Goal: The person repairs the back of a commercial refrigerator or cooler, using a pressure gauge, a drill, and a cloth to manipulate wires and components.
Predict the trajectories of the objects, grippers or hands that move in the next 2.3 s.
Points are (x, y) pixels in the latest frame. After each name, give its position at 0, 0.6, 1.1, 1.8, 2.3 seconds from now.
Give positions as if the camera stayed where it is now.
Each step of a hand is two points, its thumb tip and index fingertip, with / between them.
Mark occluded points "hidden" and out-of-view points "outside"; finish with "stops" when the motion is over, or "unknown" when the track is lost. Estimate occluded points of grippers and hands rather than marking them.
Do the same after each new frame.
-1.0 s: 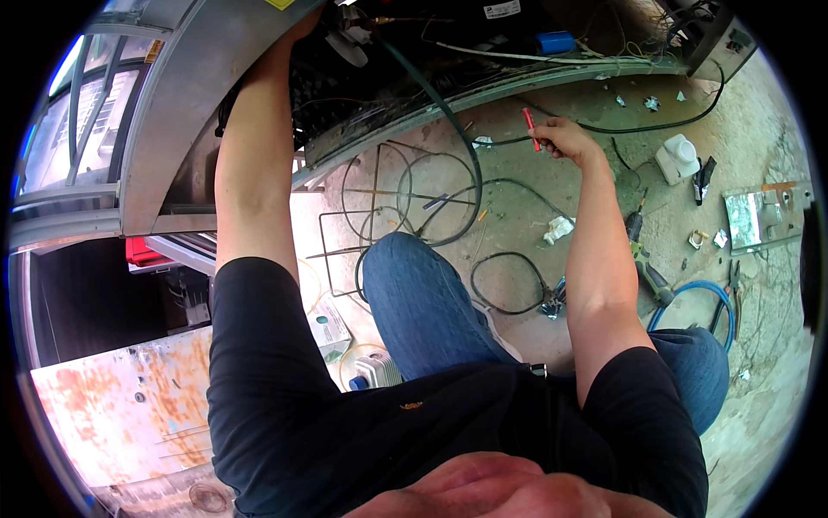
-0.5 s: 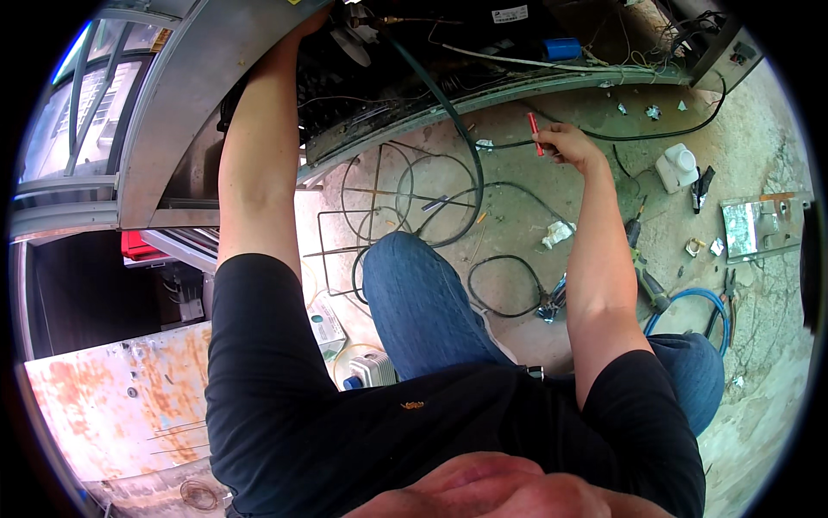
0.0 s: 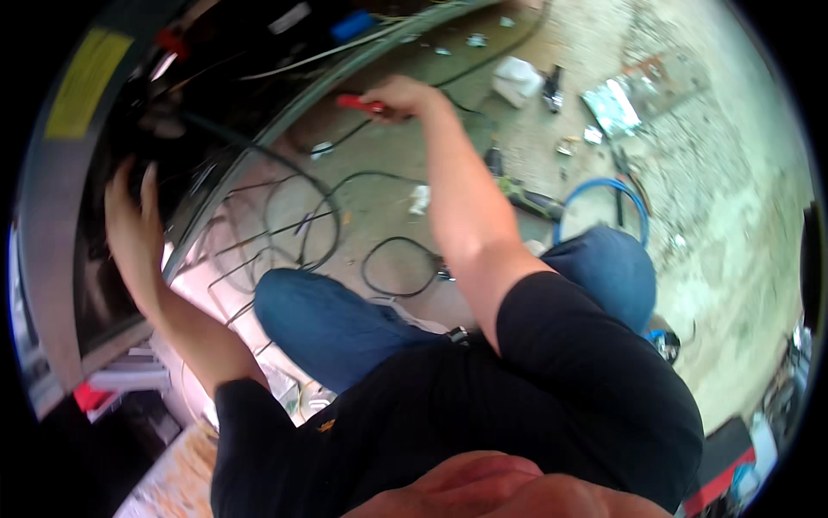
small red hand tool: (358, 104) (370, 89) (391, 212) (709, 388) (795, 351)
left hand: (149, 163)/(140, 144) (398, 267)/(405, 238) (418, 351)/(420, 333) (224, 471)/(222, 441) (179, 413)/(176, 383)
right hand: (359, 102)/(367, 111) (362, 88)/(373, 82) (380, 206)/(387, 207) (718, 383)/(724, 386) (770, 383)/(766, 381)

